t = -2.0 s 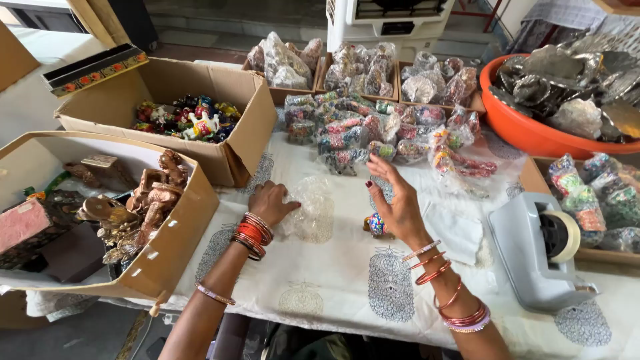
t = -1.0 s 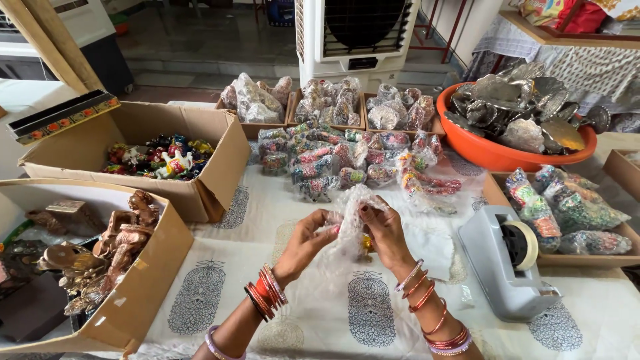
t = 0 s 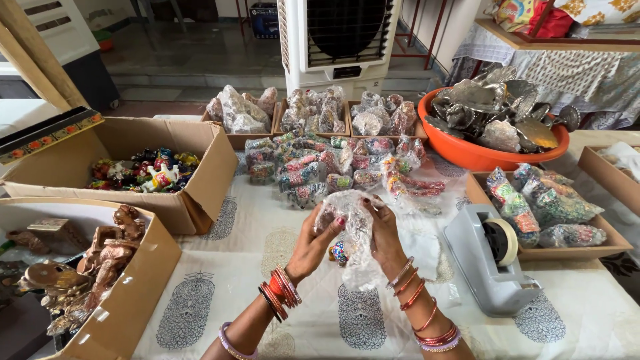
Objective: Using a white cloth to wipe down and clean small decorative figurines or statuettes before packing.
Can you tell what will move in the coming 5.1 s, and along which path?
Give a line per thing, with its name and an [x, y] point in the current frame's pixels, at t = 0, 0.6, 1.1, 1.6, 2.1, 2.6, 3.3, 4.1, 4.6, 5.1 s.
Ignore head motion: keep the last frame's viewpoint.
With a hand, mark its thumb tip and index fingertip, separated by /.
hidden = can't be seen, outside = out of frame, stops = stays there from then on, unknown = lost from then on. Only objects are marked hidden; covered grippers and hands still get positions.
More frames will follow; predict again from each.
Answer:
clear bubble wrap sheet: [352, 228] [346, 218] [347, 217] [347, 228] [356, 235] [334, 257] [329, 271] [349, 277] [357, 283] [354, 282]
left hand: [341, 222]/[343, 205] [319, 207]/[315, 206] [313, 220]/[316, 202] [330, 236]/[315, 204] [339, 260]/[320, 207] [305, 229]/[306, 202] [318, 245]/[327, 232] [338, 251]/[341, 234] [349, 258]/[352, 240] [357, 260]/[360, 254]
right hand: [365, 203]/[358, 199] [380, 199]/[378, 194] [388, 202]/[385, 201] [381, 231]/[388, 204] [394, 228]/[402, 202] [361, 291]/[354, 257] [372, 271]/[385, 234] [363, 265]/[361, 254] [367, 261]/[366, 251] [378, 250]/[378, 246]

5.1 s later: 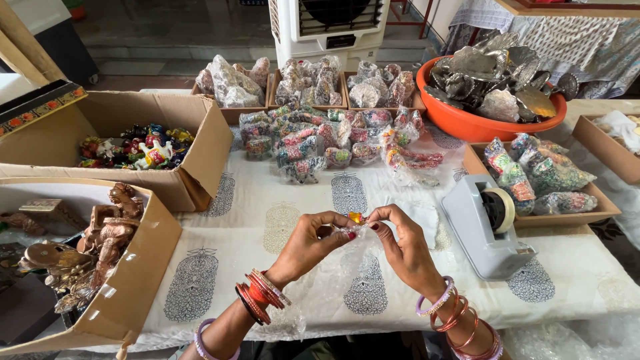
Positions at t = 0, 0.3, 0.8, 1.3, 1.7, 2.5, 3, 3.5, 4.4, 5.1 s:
clear bubble wrap sheet: [350, 258] [345, 268] [358, 262] [358, 262] [354, 256] [349, 260] [359, 258] [346, 267] [357, 235] [364, 234]
left hand: [352, 236]/[355, 230] [350, 230]/[353, 232] [339, 220]/[343, 223] [343, 218]/[351, 215] [348, 234]/[343, 229] [351, 237]/[348, 228] [354, 227]/[357, 231] [360, 227]/[364, 233] [324, 198]/[324, 201] [349, 214]/[350, 205]
right hand: [374, 225]/[373, 221] [376, 222]/[376, 222] [357, 237]/[361, 225] [366, 232]/[366, 222] [362, 244]/[365, 237] [362, 242]/[359, 233] [389, 218]/[386, 216] [420, 216]/[410, 184] [376, 210]/[380, 207] [385, 206]/[387, 203]

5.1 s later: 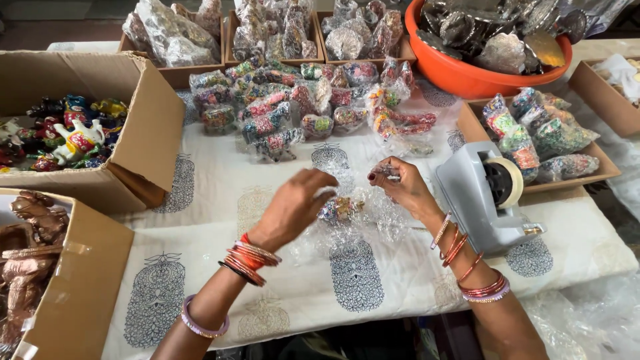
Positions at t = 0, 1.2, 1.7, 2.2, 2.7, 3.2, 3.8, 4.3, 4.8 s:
clear bubble wrap sheet: [350, 215] [368, 205] [287, 170] [319, 187] [322, 201] [318, 194] [316, 191] [331, 183] [334, 189]
small yellow and blue painted figurine: [340, 209] [349, 216] [294, 187] [316, 195] [317, 211] [307, 201] [302, 198] [313, 208] [317, 212]
left hand: [333, 197]/[333, 186] [339, 233]/[343, 196] [269, 178]/[273, 148] [302, 198]/[302, 166] [314, 208]/[308, 182] [313, 210]/[303, 180] [312, 213]/[296, 176] [332, 223]/[307, 176] [334, 233]/[317, 180]
right hand: [370, 179]/[372, 175] [387, 179]/[391, 167] [396, 190]/[369, 171] [347, 208]/[348, 178] [340, 211]/[347, 186] [339, 212]/[343, 189] [332, 234]/[340, 205] [352, 203]/[369, 174] [346, 189]/[376, 116]

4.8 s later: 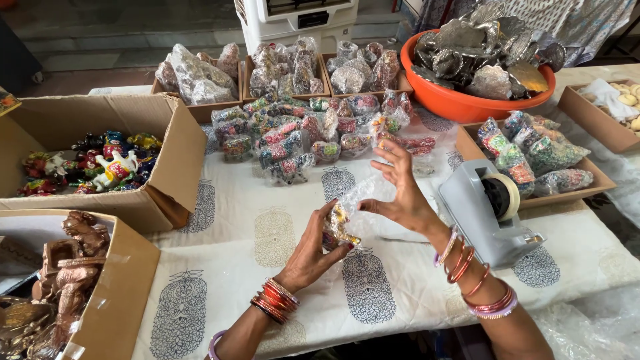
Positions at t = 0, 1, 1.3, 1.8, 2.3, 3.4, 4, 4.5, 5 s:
clear bubble wrap sheet: [350, 208] [337, 223] [338, 223] [339, 223] [327, 209] [328, 191] [330, 190] [327, 194] [331, 205]
small yellow and blue painted figurine: [338, 227] [332, 223] [331, 222] [334, 222] [326, 210] [328, 189] [330, 188] [328, 190] [329, 199]
left hand: [351, 250]/[334, 200] [342, 243]/[330, 193] [340, 243]/[326, 190] [340, 241]/[322, 189] [329, 226]/[324, 190] [327, 186]/[329, 154] [328, 179]/[331, 154] [326, 182]/[327, 159] [322, 179]/[334, 168]
right hand: [362, 207]/[386, 142] [369, 229]/[354, 217] [369, 239]/[352, 226] [366, 245]/[352, 232] [338, 246]/[334, 219] [343, 205]/[346, 173] [348, 191]/[339, 182] [350, 192]/[337, 181] [347, 199]/[334, 184]

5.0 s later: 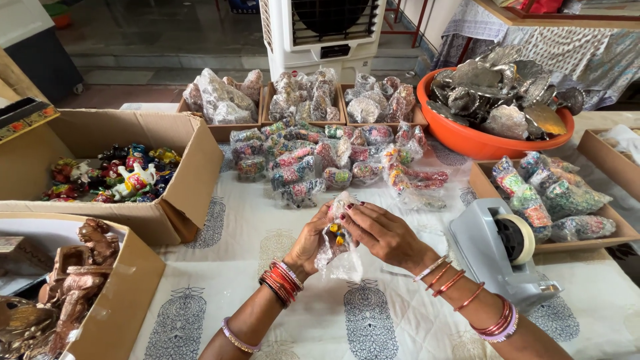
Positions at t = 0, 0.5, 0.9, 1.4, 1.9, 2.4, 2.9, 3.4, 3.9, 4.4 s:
clear bubble wrap sheet: [338, 238] [335, 233] [334, 230] [339, 230] [340, 218] [346, 219] [356, 234] [349, 255] [355, 255] [356, 250]
small yellow and blue painted figurine: [337, 232] [335, 231] [332, 227] [336, 221] [338, 216] [344, 216] [354, 234] [347, 256] [352, 257] [352, 254]
left hand: [332, 211]/[344, 200] [330, 211]/[343, 201] [326, 208]/[337, 194] [326, 209]/[328, 196] [331, 209]/[332, 200] [336, 216]/[333, 189] [349, 238]/[341, 221] [342, 266]/[344, 241] [340, 268]/[350, 255] [343, 262]/[351, 256]
right hand: [356, 233]/[343, 217] [373, 223]/[351, 209] [350, 259]/[328, 251] [354, 259]/[343, 257] [360, 246]/[359, 241] [358, 232]/[364, 219] [375, 235]/[377, 228] [363, 245]/[363, 238] [363, 243]/[367, 235] [373, 242]/[380, 228]

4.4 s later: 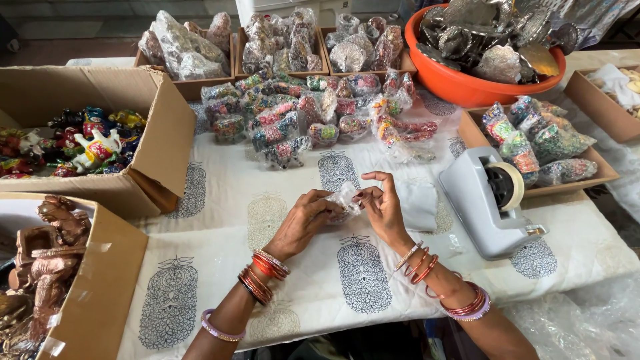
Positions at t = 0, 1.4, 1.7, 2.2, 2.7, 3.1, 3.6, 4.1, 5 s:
clear bubble wrap sheet: [342, 203] [330, 212] [336, 207] [338, 206] [332, 205] [337, 210] [344, 226] [321, 230] [335, 222]
small yellow and blue painted figurine: [338, 207] [330, 213] [335, 209] [336, 208] [332, 206] [337, 211] [344, 227] [341, 226] [335, 223]
left hand: [330, 216]/[337, 210] [332, 225]/[335, 196] [329, 221]/[333, 194] [330, 215]/[328, 204] [318, 210]/[320, 193] [330, 219]/[324, 198] [331, 238]/[332, 217] [327, 240]/[325, 217] [324, 231]/[325, 213]
right hand: [359, 194]/[365, 179] [346, 215]/[343, 204] [345, 219]/[339, 210] [340, 225]/[334, 216] [339, 233]/[330, 221] [329, 247]/[335, 237] [370, 209]/[360, 199] [303, 197]/[301, 158] [324, 177]/[311, 168]

